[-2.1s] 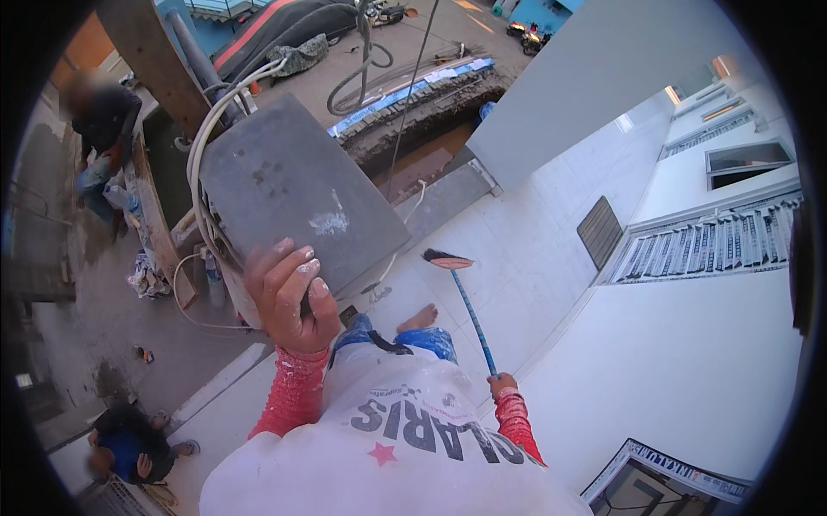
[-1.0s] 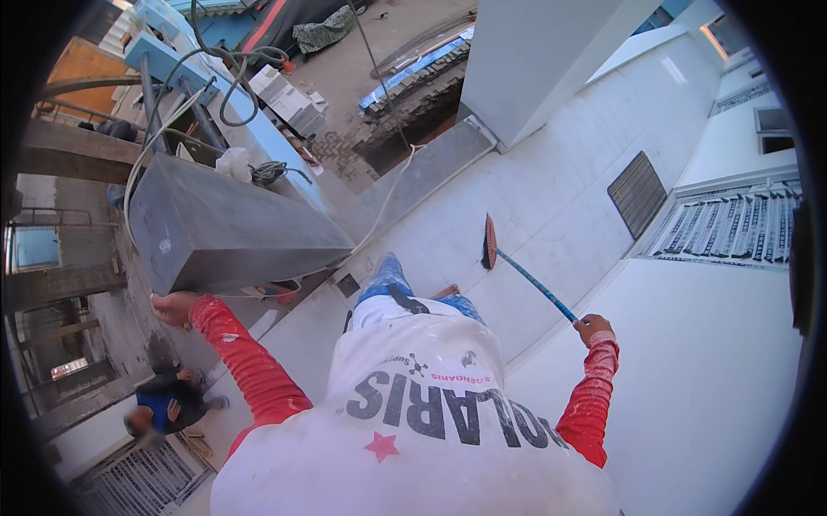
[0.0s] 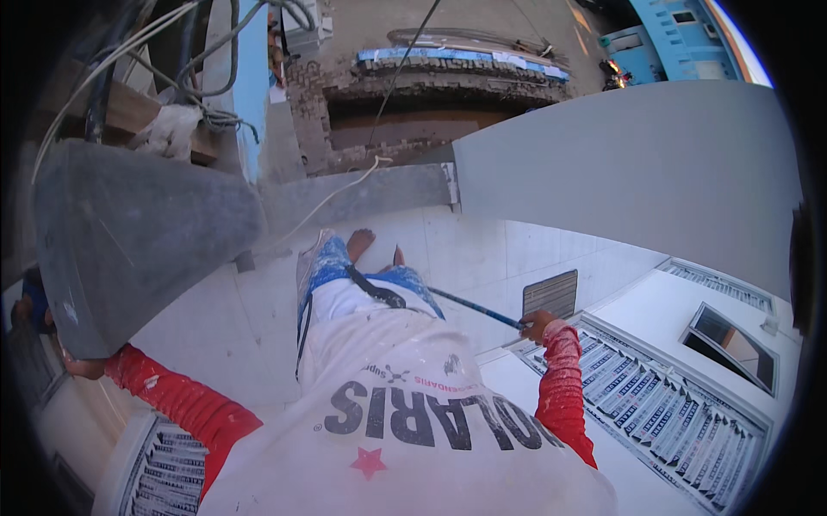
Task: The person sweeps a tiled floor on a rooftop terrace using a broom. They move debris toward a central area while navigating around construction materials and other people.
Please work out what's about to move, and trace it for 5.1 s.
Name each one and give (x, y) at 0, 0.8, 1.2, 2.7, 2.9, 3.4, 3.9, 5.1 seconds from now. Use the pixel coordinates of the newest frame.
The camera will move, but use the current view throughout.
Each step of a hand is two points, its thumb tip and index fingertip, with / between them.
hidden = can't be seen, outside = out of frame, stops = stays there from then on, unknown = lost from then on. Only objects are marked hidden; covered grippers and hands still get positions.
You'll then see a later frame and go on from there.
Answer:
broom with blue handle and pink head: (463, 302) (466, 185) (461, 185) (440, 189) stops
left hand: (80, 329)/(86, 330) (81, 341)/(77, 331) (76, 341)/(75, 315) (74, 341)/(74, 320) (74, 344)/(77, 327) (65, 293)/(65, 266) (83, 335)/(79, 326) (79, 349)/(76, 326)
right hand: (521, 335)/(522, 328) (527, 186)/(527, 182) (512, 175)/(511, 176) (496, 174)/(497, 173) (486, 183)/(487, 184) (471, 189)/(475, 189) (485, 188)/(485, 187) (484, 188)/(484, 189)

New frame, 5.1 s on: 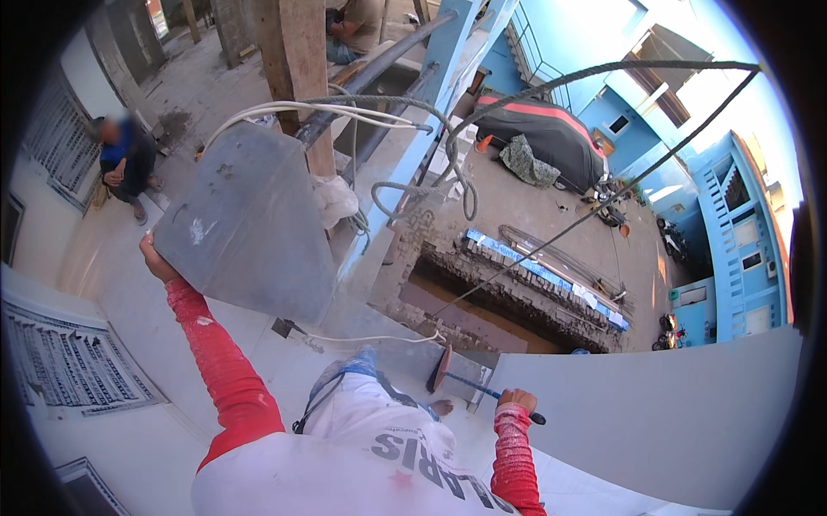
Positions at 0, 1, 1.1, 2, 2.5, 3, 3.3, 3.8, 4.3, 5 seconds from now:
broom with blue handle and pink head: (476, 386) (471, 385) (470, 385) (471, 388) (475, 388) (470, 382) (473, 382) (477, 375) (491, 385) (493, 389)
left hand: (145, 235)/(158, 222) (161, 230)/(161, 224) (156, 232)/(158, 219) (159, 222)/(167, 216) (159, 229)/(170, 221) (156, 228)/(169, 224) (158, 218)/(168, 221) (192, 178)/(176, 194) (147, 181)/(145, 202) (118, 187)/(110, 195)
right hand: (509, 399)/(508, 400) (502, 395)/(503, 395) (502, 394)/(503, 394) (502, 397)/(504, 396) (511, 395)/(511, 396) (504, 386)/(504, 384) (501, 386)/(502, 385) (501, 372)/(506, 370) (510, 393)/(508, 396) (510, 397)/(511, 398)

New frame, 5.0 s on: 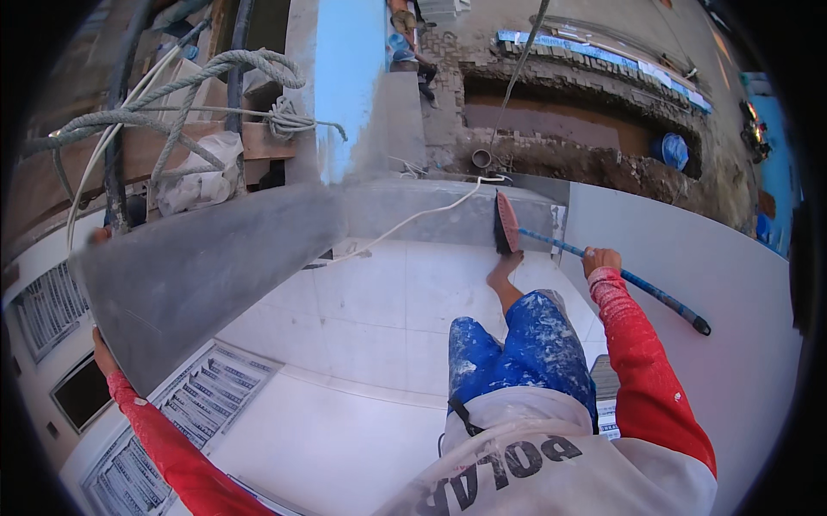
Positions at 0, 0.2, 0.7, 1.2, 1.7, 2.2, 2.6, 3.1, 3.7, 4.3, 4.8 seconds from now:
broom with blue handle and pink head: (565, 246) (566, 242) (545, 291) (545, 349) (577, 363) (634, 378) (623, 389) (625, 413) (704, 394) (706, 387) (751, 373)
left hand: (99, 326)/(105, 327) (96, 314)/(105, 316) (98, 289)/(106, 294) (98, 289)/(103, 292) (419, 326)/(398, 318) (516, 358)/(504, 349) (528, 359)/(516, 348) (704, 329)/(701, 320) (684, 308)/(680, 303) (773, 312)/(771, 307) (756, 303)/(753, 299)
right hand: (589, 257)/(592, 256) (589, 251)/(590, 250) (572, 339)/(581, 336) (554, 395)/(561, 392) (571, 404)/(569, 408) (608, 388)/(609, 390) (599, 414)/(600, 413) (606, 426)/(604, 424) (686, 413)/(681, 415) (699, 397)/(695, 397) (741, 384)/(738, 384)

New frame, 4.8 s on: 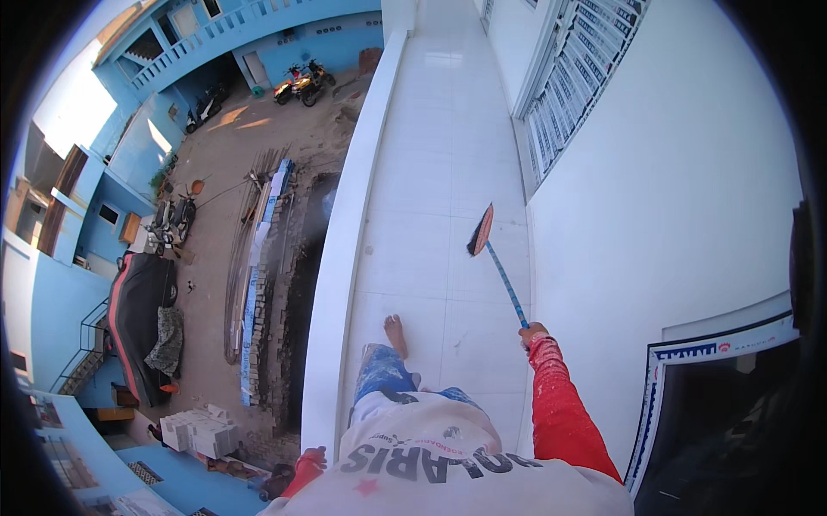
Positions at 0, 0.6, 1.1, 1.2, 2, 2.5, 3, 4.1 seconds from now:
broom with blue handle and pink head: (505, 280) (522, 261) (491, 96) (485, 77) (483, 41) (471, 22) (475, 14) outside
left hand: (327, 447)/(327, 450) (387, 127)/(386, 129) (380, 159)/(378, 167) (380, 154)/(379, 162) (417, 34)/(416, 37) (444, 19)/(443, 21) outside/(432, 2) outside
right hand: (523, 333)/(524, 336) (550, 280)/(557, 287) (515, 110)/(519, 115) (510, 93)/(514, 97) (485, 45)/(487, 50) (477, 26)/(481, 31) (480, 16)/(483, 20) outside

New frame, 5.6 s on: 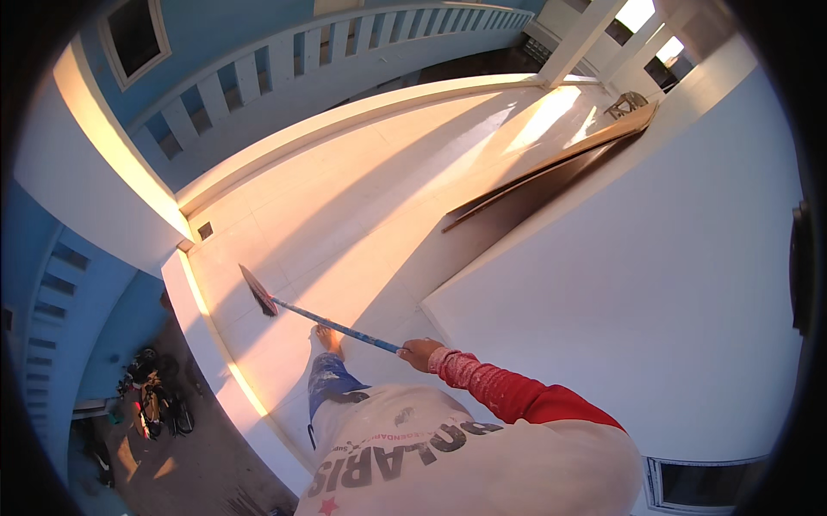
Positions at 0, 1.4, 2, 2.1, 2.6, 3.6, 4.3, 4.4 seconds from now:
broom with blue handle and pink head: (333, 325) (433, 90) (450, 106) (463, 103) (349, 224) (474, 190) (497, 186) (521, 169)
left hand: (329, 450)/(332, 458) (281, 179)/(279, 190) (257, 138)/(255, 145) (258, 144)/(255, 151) (246, 142)/(237, 145) (330, 114)/(324, 115) (341, 122)/(334, 123) (348, 120)/(340, 122)
right hand: (398, 351)/(406, 354) (469, 84)/(471, 84) (477, 109)/(481, 110) (482, 117)/(486, 120) (317, 231)/(318, 238) (435, 203)/(433, 212) (468, 191)/(466, 201) (500, 180)/(498, 190)

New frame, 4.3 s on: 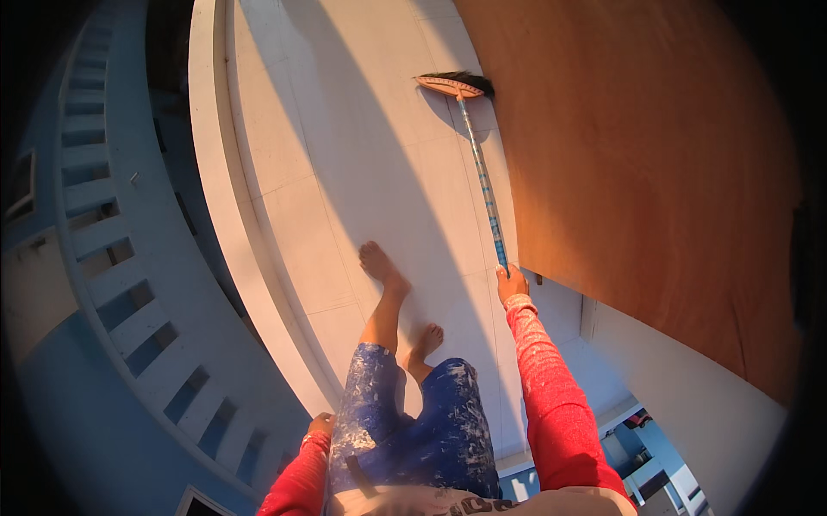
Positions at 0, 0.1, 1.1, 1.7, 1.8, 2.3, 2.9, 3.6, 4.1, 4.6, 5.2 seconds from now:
broom with blue handle and pink head: (482, 174) (483, 121) (221, 251) (252, 348) (260, 347) (226, 10) (404, 353) (364, 156) (457, 182) (502, 272) outside
left hand: (335, 416)/(331, 416) (330, 407)/(327, 409) (399, 489)/(403, 487) (393, 461)/(403, 464) (384, 463)/(393, 465) (348, 457)/(358, 461) (254, 427)/(254, 427) (171, 325)/(173, 323) (198, 348)/(199, 350) (174, 339)/(169, 344) (232, 88)/(231, 101)
right hand: (500, 266)/(506, 266) (514, 207)/(520, 212) (220, 173)/(231, 158) (263, 302)/(270, 290) (272, 298)/(280, 286) outside (465, 482)/(478, 478) (383, 306)/(390, 310) (459, 309)/(466, 321) (511, 410)/(516, 416) outside

